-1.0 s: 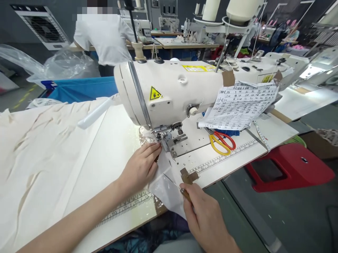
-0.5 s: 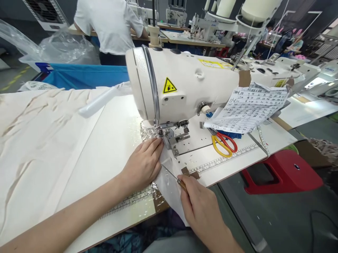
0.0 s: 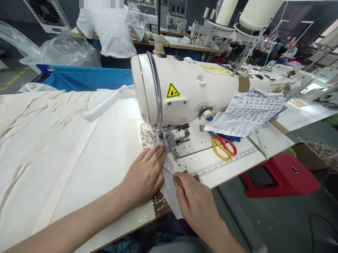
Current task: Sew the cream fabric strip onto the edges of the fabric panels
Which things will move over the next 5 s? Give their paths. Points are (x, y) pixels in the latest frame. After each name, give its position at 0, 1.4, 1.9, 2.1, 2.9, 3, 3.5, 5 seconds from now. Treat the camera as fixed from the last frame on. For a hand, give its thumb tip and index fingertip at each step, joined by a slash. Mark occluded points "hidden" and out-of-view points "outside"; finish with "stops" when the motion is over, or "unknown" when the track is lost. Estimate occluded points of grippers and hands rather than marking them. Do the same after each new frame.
wooden-handled awl: (176, 180) (183, 177) (197, 172) (196, 171) (194, 169) (192, 169) (167, 175) (199, 131)
sheer cream fabric panel: (169, 181) (166, 169) (154, 145) (153, 142) (148, 136) (148, 135) (145, 126) hidden
long cream fabric strip: hidden (176, 175) (179, 183) (179, 183) (179, 183) (179, 183) (167, 155) (173, 175)
red and yellow scissors: (222, 145) (222, 145) (222, 145) (222, 145) (222, 145) (222, 145) (222, 145) (200, 137)
left hand: (162, 168)/(167, 152) (163, 163)/(166, 150) (163, 166)/(167, 153) (163, 166)/(167, 153) (164, 167)/(167, 152) (163, 165)/(166, 151) (159, 156)/(162, 146) unknown
right hand: (183, 184)/(173, 178) (184, 180)/(176, 177) (192, 172)/(187, 170) (193, 173)/(187, 170) (195, 175)/(193, 161) (192, 176)/(187, 165) (164, 170)/(158, 165) (207, 145)/(198, 137)

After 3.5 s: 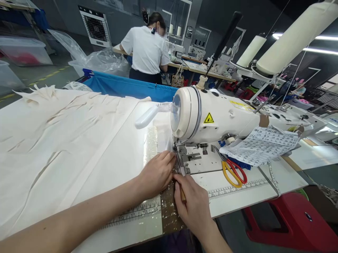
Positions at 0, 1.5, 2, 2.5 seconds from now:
wooden-handled awl: (181, 188) (211, 151) (217, 164) (225, 185)
long cream fabric strip: (180, 169) (191, 193) stops
red and yellow scissors: (231, 171) (209, 157) (214, 155) (215, 153)
right hand: (179, 183)/(173, 176) (219, 167)/(210, 156) (216, 160)/(214, 149) (225, 186)/(217, 189)

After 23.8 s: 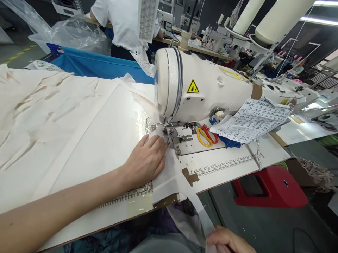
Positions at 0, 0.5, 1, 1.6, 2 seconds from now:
wooden-handled awl: hidden hidden (220, 222) (222, 235) outside
sheer cream fabric panel: (172, 176) (175, 171) (175, 165) (175, 176) (171, 184)
left hand: (165, 155)/(168, 145) (166, 157)/(168, 147) (166, 156)/(168, 147) (156, 148)/(167, 141) (156, 146)/(166, 142)

